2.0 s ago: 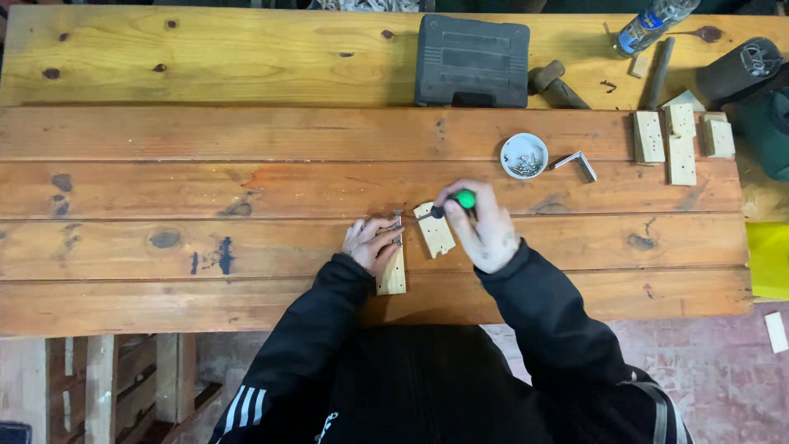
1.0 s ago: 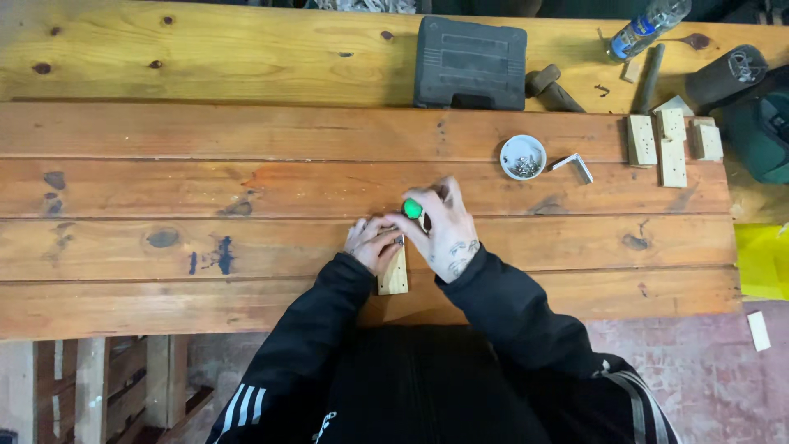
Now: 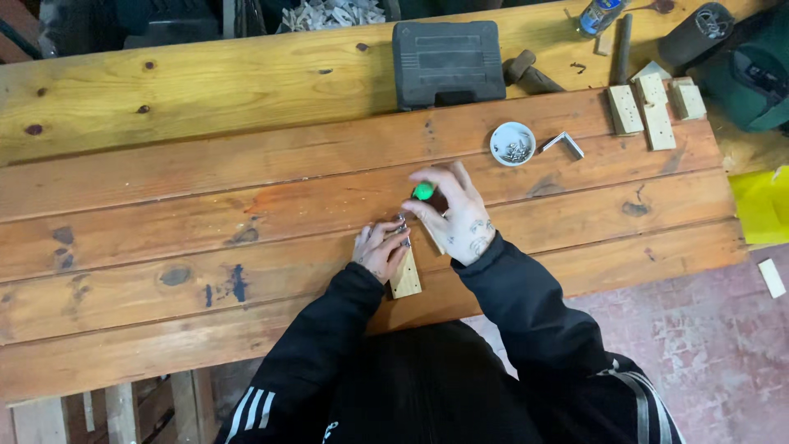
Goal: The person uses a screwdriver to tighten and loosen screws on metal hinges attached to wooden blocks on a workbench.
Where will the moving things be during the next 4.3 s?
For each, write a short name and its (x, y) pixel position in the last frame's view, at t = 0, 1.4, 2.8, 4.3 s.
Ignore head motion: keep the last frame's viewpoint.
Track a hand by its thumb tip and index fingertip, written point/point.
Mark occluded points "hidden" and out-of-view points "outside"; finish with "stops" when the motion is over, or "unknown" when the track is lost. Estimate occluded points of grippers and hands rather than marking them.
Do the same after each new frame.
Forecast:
screwdriver with black and green handle: (418, 200) (432, 193) (507, 215) (507, 215)
left hand: (406, 249)/(411, 231) (407, 247)/(411, 231) (401, 249)/(392, 209) (406, 249)/(392, 210)
right hand: (401, 202)/(409, 175) (430, 199)/(423, 175) (403, 244)/(414, 241) (482, 237)/(481, 231)

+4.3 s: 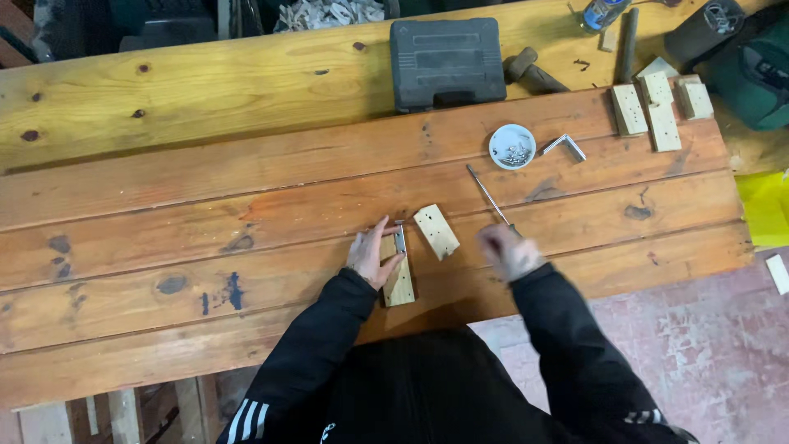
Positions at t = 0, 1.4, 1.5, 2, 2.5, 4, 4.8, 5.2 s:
metal L-shaped bracket: (401, 229) (438, 179) (476, 171) (549, 189) (562, 163) stops
metal L-shaped bracket: (565, 138) (565, 138) (565, 138) (565, 138) (551, 143) (563, 157) stops
left hand: (403, 256)/(388, 217) (402, 257)/(386, 240) (401, 256)/(388, 238) (403, 257)/(390, 243) (403, 256)/(387, 240) (370, 247)/(380, 243) (385, 285)/(378, 268) (399, 276)/(393, 264)
right hand: (480, 245)/(479, 239) (460, 188)/(460, 182) (494, 184)/(499, 175) (554, 206)/(566, 204) (536, 185)/(549, 130) (497, 197)/(503, 187) (457, 244)/(460, 232) (428, 254)/(442, 232)

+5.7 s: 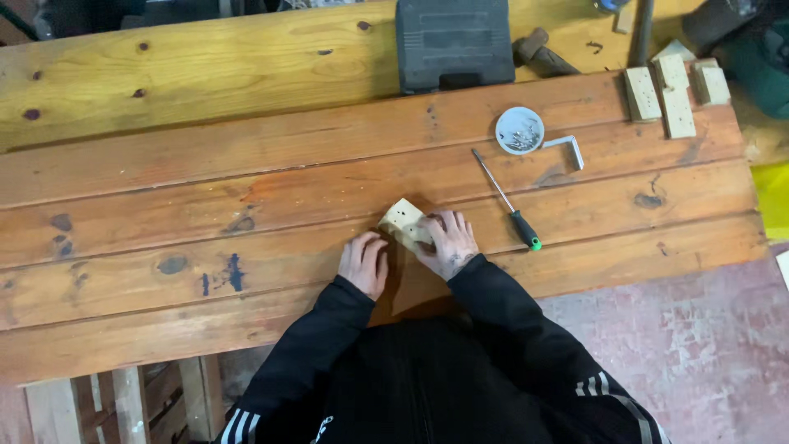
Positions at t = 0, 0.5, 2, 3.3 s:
long wooden block with holes: (404, 236) (402, 228) (600, 103) (600, 95)
short notched wooden block: (408, 222) (396, 223) (599, 92) (603, 88)
left hand: (387, 252)/(388, 240) (357, 256)/(358, 251) (412, 235)/(393, 221) (407, 240)/(389, 224)
right hand: (416, 247)/(420, 227) (403, 248)/(405, 230) (583, 114)/(602, 103) (585, 108)/(605, 105)

